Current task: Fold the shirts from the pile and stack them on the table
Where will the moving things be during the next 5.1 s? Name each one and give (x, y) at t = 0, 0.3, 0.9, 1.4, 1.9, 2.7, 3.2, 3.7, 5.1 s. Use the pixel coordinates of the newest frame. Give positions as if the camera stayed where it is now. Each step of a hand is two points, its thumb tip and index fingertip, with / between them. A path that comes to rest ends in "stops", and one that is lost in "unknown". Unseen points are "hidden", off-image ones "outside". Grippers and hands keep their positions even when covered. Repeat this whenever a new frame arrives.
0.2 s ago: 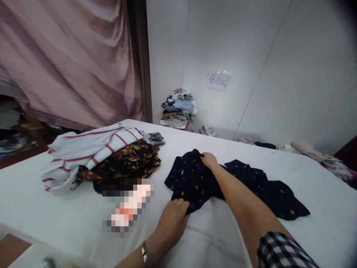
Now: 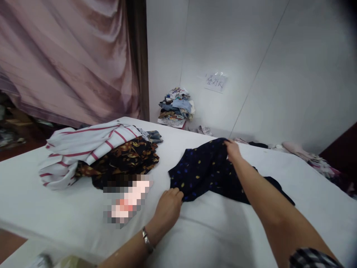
navy shirt with blue and yellow dots: (215, 170) (238, 177) (237, 98) (242, 173) (228, 185) (229, 181) (229, 187) (227, 185) (225, 197)
left hand: (178, 199)/(181, 202) (178, 178)/(181, 179) (175, 38)/(178, 25) (248, 119)/(246, 103) (206, 180)/(205, 172) (213, 192)/(214, 182) (208, 199)/(205, 201) (201, 218)/(200, 211) (207, 255)/(204, 260)
right hand: (223, 142)/(221, 141) (283, 136)/(286, 133) outside (322, 187)/(333, 176) (273, 212)/(269, 198) (269, 212)/(260, 203) (281, 234)/(277, 217) (292, 206)/(297, 203) outside

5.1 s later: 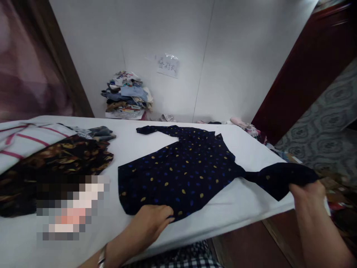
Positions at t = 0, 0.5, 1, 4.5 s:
navy shirt with blue and yellow dots: (184, 170) (182, 167) (174, 164) (178, 175)
left hand: (170, 217)/(169, 222) (146, 164)/(141, 158) (121, 125)/(115, 126) (129, 225)/(147, 211)
right hand: (311, 170)/(302, 162) (218, 143)/(215, 139) (217, 146)/(221, 140) (273, 185)/(268, 178)

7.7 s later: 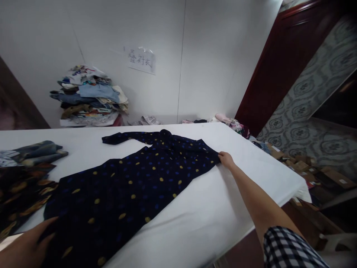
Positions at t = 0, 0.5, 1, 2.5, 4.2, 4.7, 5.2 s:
navy shirt with blue and yellow dots: (145, 179) (151, 175) (164, 172) (148, 183) (146, 175) (147, 185) (145, 194)
right hand: (219, 154)/(217, 155) (211, 158)/(208, 157) (210, 161)/(207, 158) (213, 162)/(212, 164) (221, 155)/(221, 155) (222, 154)/(222, 151) (194, 163)/(193, 158)

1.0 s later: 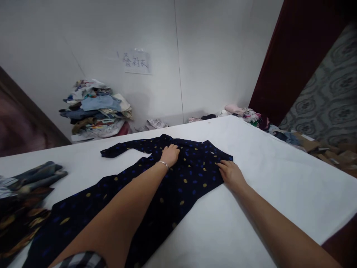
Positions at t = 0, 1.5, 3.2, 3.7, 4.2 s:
navy shirt with blue and yellow dots: (165, 186) (140, 209) (148, 189) (142, 208) (143, 217)
left hand: (178, 153)/(180, 152) (31, 255)/(57, 240) unknown
right hand: (220, 168)/(216, 164) (223, 170)/(224, 172) (234, 158)/(234, 159) (235, 158)/(235, 154) (200, 173)/(199, 166)

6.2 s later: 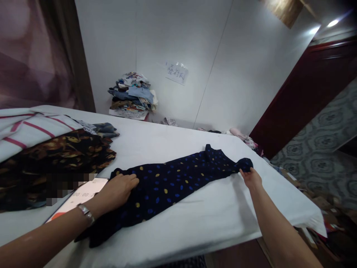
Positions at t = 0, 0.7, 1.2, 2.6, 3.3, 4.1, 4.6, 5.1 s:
navy shirt with blue and yellow dots: (165, 184) (171, 182) (163, 186) (162, 181) (172, 179) (172, 176) (168, 181) (161, 185)
left hand: (127, 188)/(132, 193) (139, 168)/(137, 172) unknown
right hand: (250, 164)/(247, 163) (210, 142)/(210, 143) (210, 145)/(212, 146) (237, 174)/(235, 173) (216, 152)/(212, 148) (211, 152)/(206, 150) (217, 145)/(218, 148) (212, 147)/(213, 149)

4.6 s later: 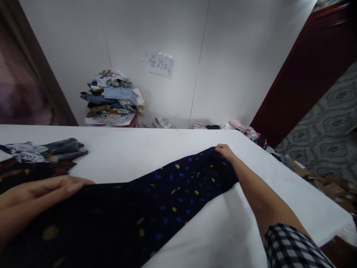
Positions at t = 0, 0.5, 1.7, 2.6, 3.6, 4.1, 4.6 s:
navy shirt with blue and yellow dots: (156, 205) (149, 210) (147, 215) (147, 213) (151, 211) (168, 206) (171, 202)
right hand: (215, 149)/(217, 152) (209, 151)/(211, 153) (211, 151)/(211, 152) (198, 172)/(192, 173) (194, 168)/(196, 161) (176, 202)/(174, 186) (169, 223)/(162, 210)

